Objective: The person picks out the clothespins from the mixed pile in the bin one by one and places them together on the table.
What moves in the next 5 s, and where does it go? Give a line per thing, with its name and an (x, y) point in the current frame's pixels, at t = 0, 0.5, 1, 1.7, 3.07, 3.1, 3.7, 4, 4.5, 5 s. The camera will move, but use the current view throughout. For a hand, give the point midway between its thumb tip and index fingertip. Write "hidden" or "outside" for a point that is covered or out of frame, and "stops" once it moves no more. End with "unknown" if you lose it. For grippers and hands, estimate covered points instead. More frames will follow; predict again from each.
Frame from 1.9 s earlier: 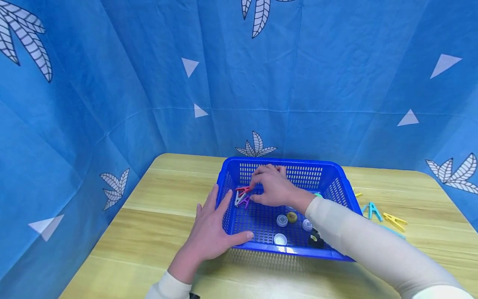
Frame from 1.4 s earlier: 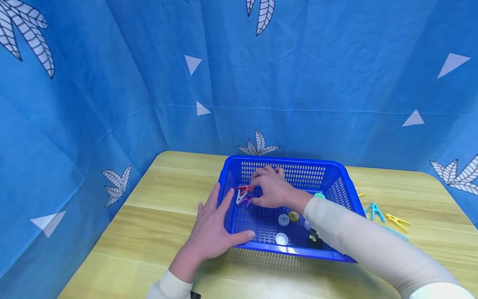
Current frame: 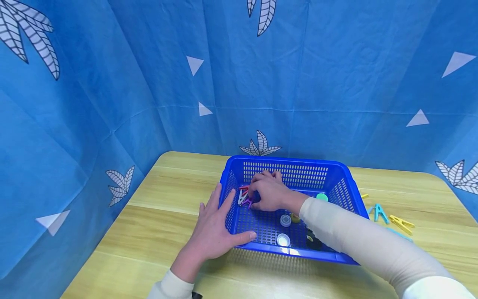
purple clothespin: (248, 202) (248, 204) (248, 205) (248, 203) (256, 193) (256, 193) (265, 187) (269, 186) (276, 182) (285, 180)
right hand: (252, 203) (251, 205) (251, 206) (253, 203) (262, 195) (262, 195) (270, 190) (274, 188) (280, 184) (288, 183)

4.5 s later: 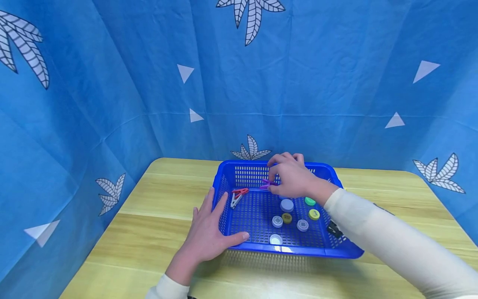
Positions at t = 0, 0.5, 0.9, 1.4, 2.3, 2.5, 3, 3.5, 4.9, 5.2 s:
purple clothespin: (267, 184) (275, 181) (281, 179) (287, 176) (303, 175) (307, 175) (316, 175) (321, 176) (341, 182) (345, 183)
right hand: (271, 187) (278, 185) (284, 182) (290, 179) (306, 179) (311, 179) (318, 180) (325, 180) (345, 186) (348, 187)

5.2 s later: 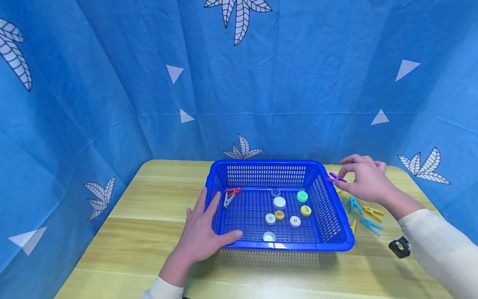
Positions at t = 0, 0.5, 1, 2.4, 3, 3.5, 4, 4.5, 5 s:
purple clothespin: (335, 179) (340, 180) (347, 182) (358, 192) (359, 193) stops
right hand: (337, 183) (343, 184) (349, 187) (358, 196) (360, 198) (361, 199) (361, 200) (360, 193) (354, 185)

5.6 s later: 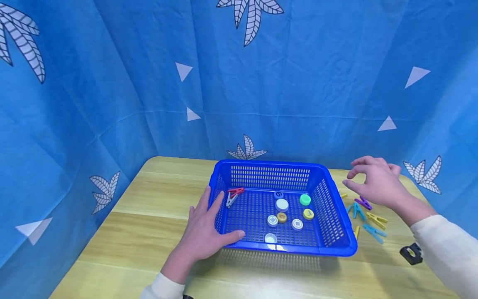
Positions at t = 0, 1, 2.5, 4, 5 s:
right hand: (345, 181) (323, 173) (292, 174) (268, 179) (257, 182)

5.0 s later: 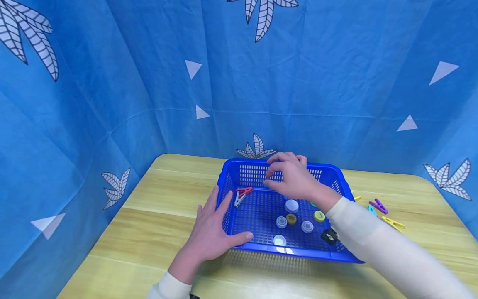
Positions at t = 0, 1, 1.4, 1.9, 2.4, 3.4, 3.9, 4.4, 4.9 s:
right hand: (267, 182) (251, 186) (246, 191) (244, 194) (242, 198) (242, 201) (242, 200) (244, 197) (247, 193)

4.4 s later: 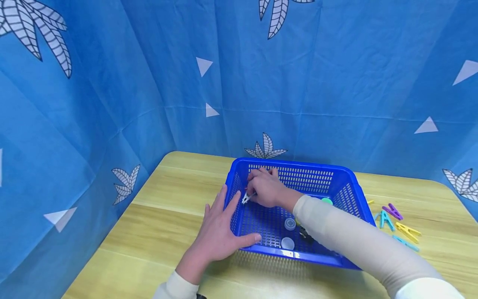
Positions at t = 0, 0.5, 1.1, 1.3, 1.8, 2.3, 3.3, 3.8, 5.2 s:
white clothespin: (246, 198) (249, 193) (256, 190) (259, 188) (272, 184) (282, 181) (304, 175) (315, 175) (345, 179)
right hand: (252, 197) (255, 193) (262, 191) (265, 189) (278, 185) (287, 183) (309, 179) (320, 178) (349, 183)

